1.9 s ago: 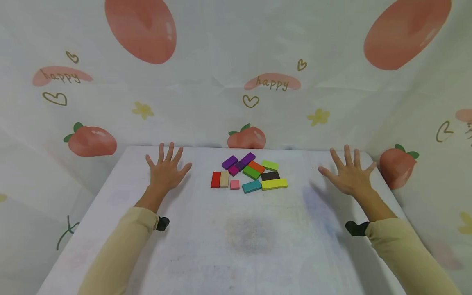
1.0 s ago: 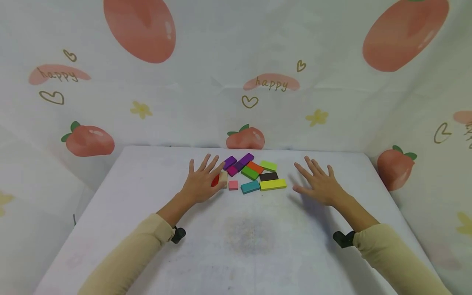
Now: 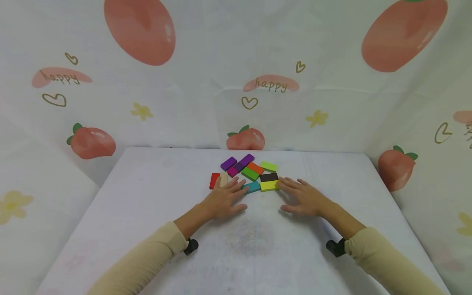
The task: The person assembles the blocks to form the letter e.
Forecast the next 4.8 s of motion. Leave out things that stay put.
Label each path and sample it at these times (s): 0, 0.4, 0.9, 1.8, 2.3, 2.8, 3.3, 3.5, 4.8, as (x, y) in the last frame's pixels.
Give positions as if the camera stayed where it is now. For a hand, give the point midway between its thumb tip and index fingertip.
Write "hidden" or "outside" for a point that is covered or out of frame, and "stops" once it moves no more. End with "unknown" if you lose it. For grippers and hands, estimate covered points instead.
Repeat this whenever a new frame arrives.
teal block: (251, 188) (251, 188) (251, 189) (255, 205) hidden hidden hidden (259, 216) (258, 216)
long yellow block: (274, 185) (274, 185) (275, 187) (284, 206) (285, 212) (285, 215) stops
left hand: (246, 199) (246, 201) (245, 203) (246, 219) unknown
right hand: (277, 197) (277, 199) (280, 200) (291, 223) (293, 230) (294, 233) (291, 233) stops

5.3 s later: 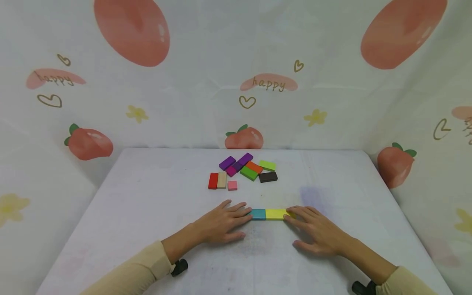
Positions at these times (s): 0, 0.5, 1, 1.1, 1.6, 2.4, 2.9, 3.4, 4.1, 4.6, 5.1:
small pink block: (232, 185) (232, 185) (232, 185) (234, 186) (234, 195) (236, 211) (239, 215) stops
left hand: (248, 228) (245, 217) (231, 196) (230, 197) (229, 207) (232, 225) (234, 229) (235, 230) (238, 229) unknown

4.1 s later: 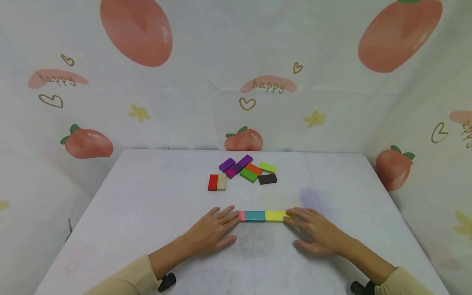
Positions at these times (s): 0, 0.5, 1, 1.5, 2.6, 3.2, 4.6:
dark brown block: (268, 179) (268, 179) (268, 179) (268, 179) (268, 179) (269, 178) (276, 190)

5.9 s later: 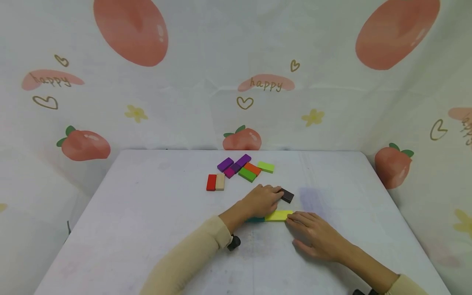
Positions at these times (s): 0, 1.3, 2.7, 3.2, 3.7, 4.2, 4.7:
left hand: (280, 200) (284, 207) (285, 207) (285, 207) (285, 206) (282, 199) (260, 176)

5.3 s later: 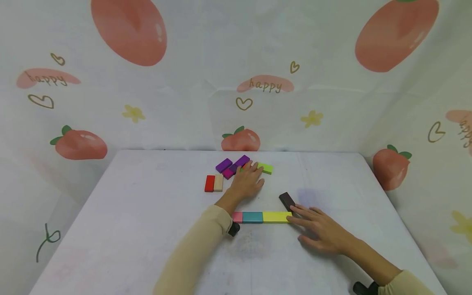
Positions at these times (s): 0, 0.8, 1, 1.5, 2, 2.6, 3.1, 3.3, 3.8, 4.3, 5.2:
light lime block: (265, 168) (269, 174) (270, 176) (272, 180) (273, 184) stops

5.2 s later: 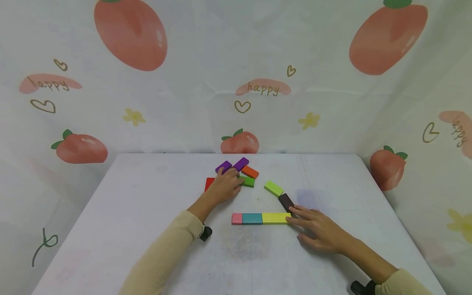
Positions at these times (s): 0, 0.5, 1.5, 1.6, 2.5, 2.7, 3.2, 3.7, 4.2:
left hand: (241, 185) (243, 186) (250, 185) (250, 185) (250, 182) (247, 175) (248, 171) (246, 169) (243, 166)

